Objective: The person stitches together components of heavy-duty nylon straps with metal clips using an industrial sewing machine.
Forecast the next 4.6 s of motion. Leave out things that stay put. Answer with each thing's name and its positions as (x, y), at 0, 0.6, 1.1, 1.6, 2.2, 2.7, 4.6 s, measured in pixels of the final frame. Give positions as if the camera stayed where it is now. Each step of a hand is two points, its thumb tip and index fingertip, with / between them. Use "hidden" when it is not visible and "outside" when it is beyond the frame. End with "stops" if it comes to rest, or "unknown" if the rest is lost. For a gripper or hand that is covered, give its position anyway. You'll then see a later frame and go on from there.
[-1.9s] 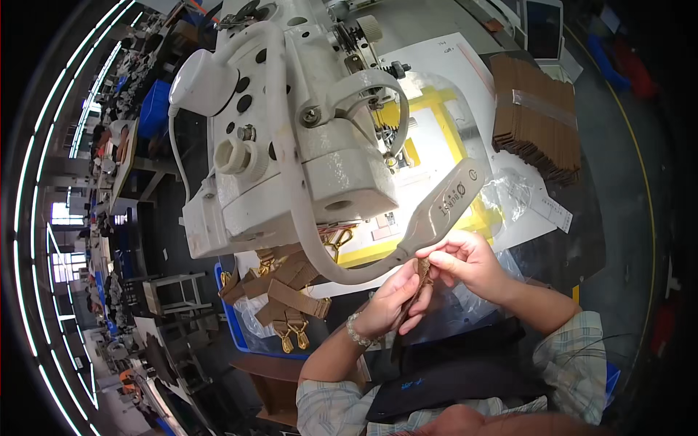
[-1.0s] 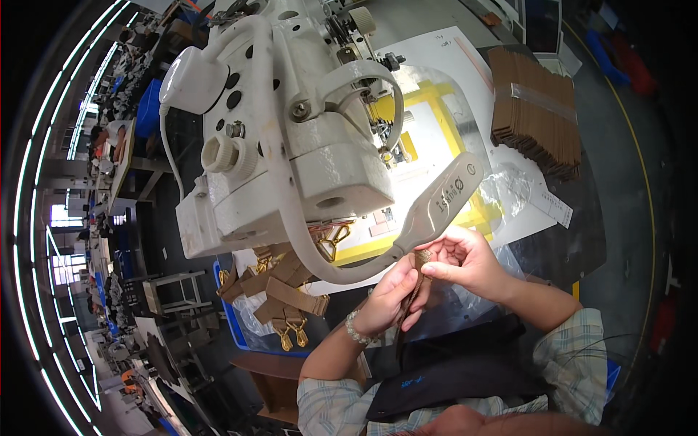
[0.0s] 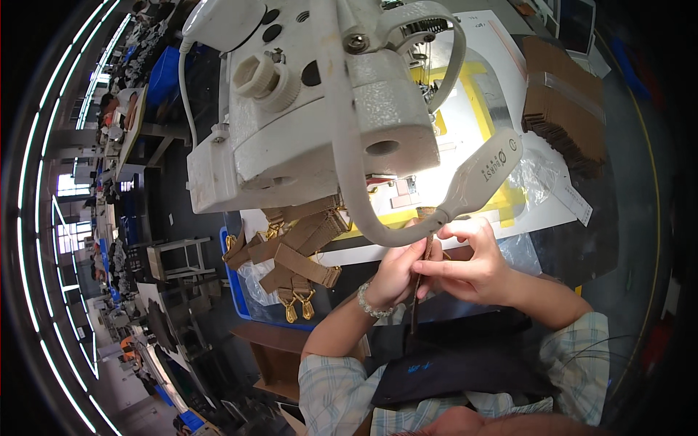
brown nylon strap piece: (420, 272) (417, 263) (420, 249) (419, 249) (419, 257) (418, 264) (402, 248)
left hand: (419, 228)/(439, 218) (413, 222)/(429, 240) (414, 222)/(433, 218) (414, 221)/(433, 217) (415, 223)/(430, 223) (414, 224)/(425, 251) (393, 229)/(411, 221)
right hand: (439, 274)/(422, 267) (452, 275)/(415, 288) (456, 287)/(417, 302) (456, 292)/(419, 310) (437, 315)/(425, 324) (432, 314)/(426, 326) (535, 240)/(533, 232)

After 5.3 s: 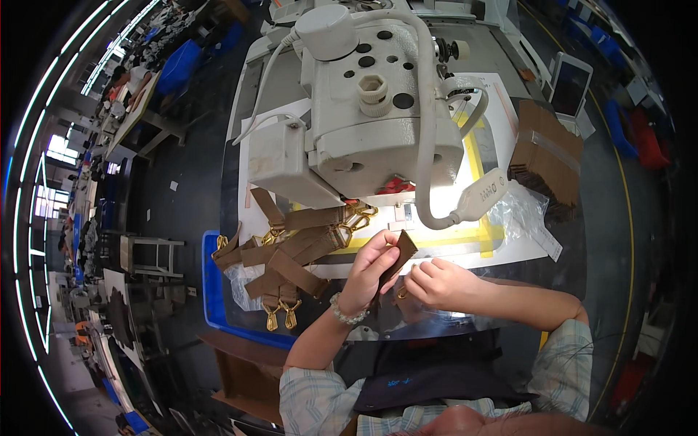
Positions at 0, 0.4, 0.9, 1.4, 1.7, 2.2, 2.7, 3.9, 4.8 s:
brown nylon strap piece: (393, 264) (403, 264) (409, 275) (413, 280) (408, 286) (415, 285) (414, 293) (444, 268) (452, 239)
gold metal snap hook: (404, 292) (424, 268) (450, 262) (447, 271) (438, 284) (441, 280) (449, 275) (446, 257) (429, 237)
left hand: (394, 246)/(402, 247) (403, 254)/(405, 255) (419, 273)/(409, 272) (419, 276)/(407, 282) (416, 281)/(406, 284) (417, 281)/(408, 284) (416, 279)/(424, 248) (410, 253)/(403, 252) (409, 245)/(406, 230)
right hand: (422, 288)/(420, 280) (429, 276)/(426, 268) (441, 269)/(443, 261) (434, 279)/(441, 270) (425, 295)/(431, 287) (429, 292)/(435, 284) (434, 289)/(440, 279) (437, 279)/(432, 249) (444, 246)/(439, 233)

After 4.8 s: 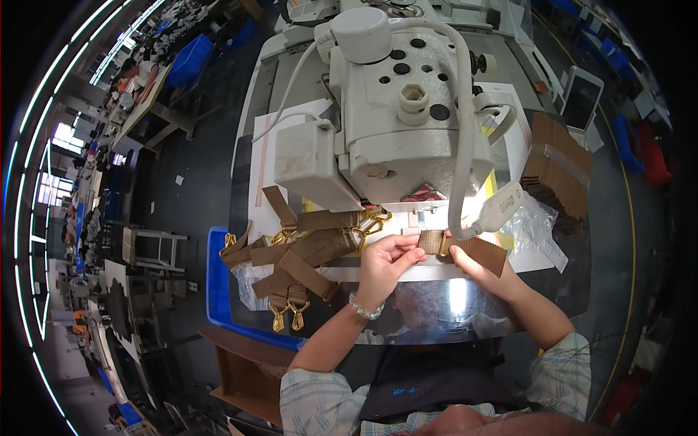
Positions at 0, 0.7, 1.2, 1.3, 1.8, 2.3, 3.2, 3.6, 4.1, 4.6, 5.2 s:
brown nylon strap piece: (462, 247) (456, 213) (445, 216) (444, 217) (445, 219) (443, 228) (470, 245) (473, 253) (466, 256) (460, 253) (451, 249)
left hand: (420, 251)/(418, 237) (427, 248)/(426, 216) (421, 248)/(421, 222) (422, 248)/(422, 223) (425, 248)/(424, 225) (422, 252)/(423, 226) (432, 260)/(425, 246) (428, 267)/(425, 239) (429, 263)/(424, 235) (420, 256)/(411, 261) (420, 255)/(412, 252)
right hand: (455, 254)/(450, 241) (438, 224)/(440, 214) (433, 216)/(424, 207) (432, 217)/(428, 208) (433, 222)/(437, 214) (439, 229)/(440, 220) (461, 234)/(456, 231) (483, 253)/(477, 247) (466, 244)/(456, 233) unknown

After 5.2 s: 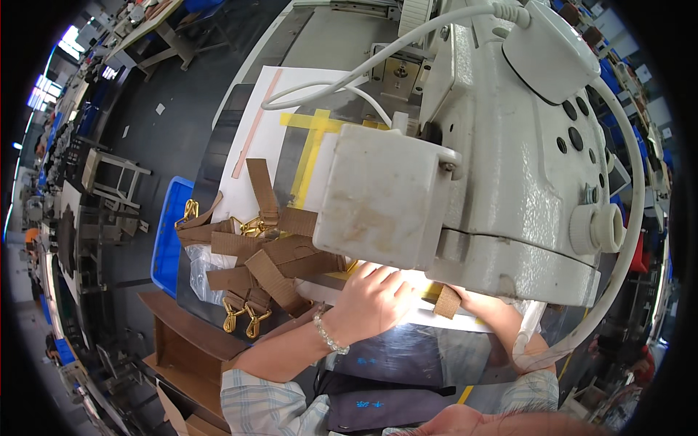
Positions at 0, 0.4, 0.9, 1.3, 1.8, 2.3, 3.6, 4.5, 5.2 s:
brown nylon strap piece: (447, 300) (447, 299) (447, 297) (443, 297) (439, 297) stops
left hand: (412, 295)/(403, 289) (412, 286)/(416, 261) (409, 285)/(416, 262) (408, 285)/(413, 266) (397, 279)/(400, 261) (393, 274)/(403, 259) (391, 274)/(400, 261) (397, 269)/(397, 264) (399, 282)/(397, 262)

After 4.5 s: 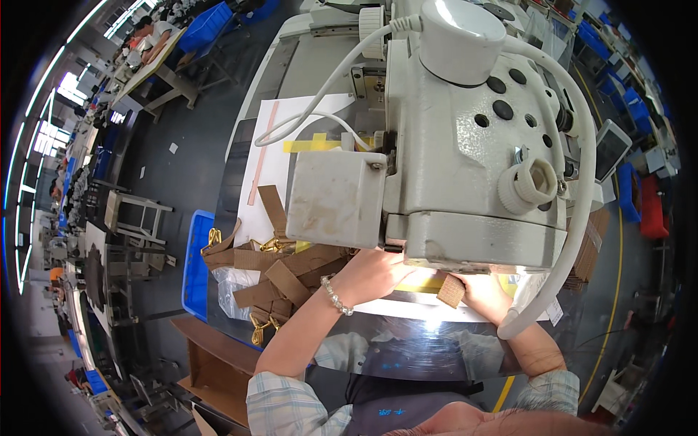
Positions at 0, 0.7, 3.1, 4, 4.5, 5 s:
brown nylon strap piece: (452, 289) (454, 289) (433, 270) (412, 256) (409, 259) (405, 251)
left hand: (409, 271)/(410, 266) (414, 283)/(410, 265) (417, 274)/(430, 253) (419, 271)/(432, 260) (412, 271)/(428, 258) (408, 277)/(420, 262)
right hand: (454, 289)/(450, 272) (453, 290)/(446, 272) (453, 272)/(454, 260) (447, 270)/(445, 259) (448, 279)/(445, 256) (454, 280)/(444, 258)

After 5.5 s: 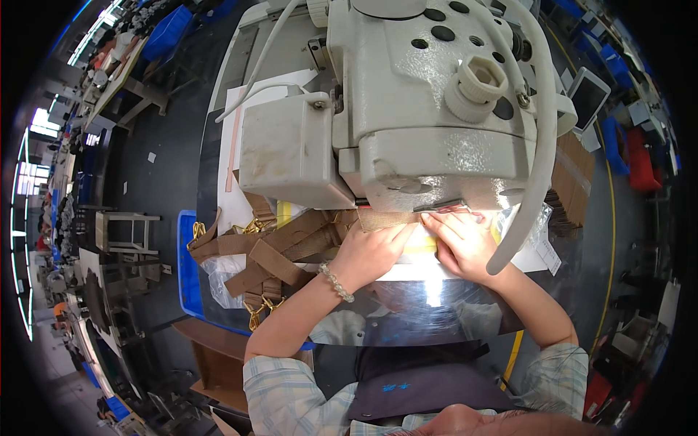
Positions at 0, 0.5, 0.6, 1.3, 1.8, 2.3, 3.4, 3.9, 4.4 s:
brown nylon strap piece: (389, 219) (385, 222) (384, 222) (393, 224) (396, 222) (395, 215) (441, 208) (449, 207) (454, 214)
left hand: (401, 239)/(411, 222) (396, 248)/(408, 230) (401, 250)/(411, 232) (409, 255)/(415, 230) (394, 250)/(400, 231) (388, 222)/(396, 216) (425, 249)/(426, 225) (412, 240)/(414, 218) (413, 238)/(419, 215)
right hand: (446, 242)/(429, 216) (443, 240)/(431, 219) (443, 242)/(431, 221) (438, 246)/(427, 222) (435, 248)/(425, 222) (438, 246)/(425, 217) (444, 219)/(447, 209) stops

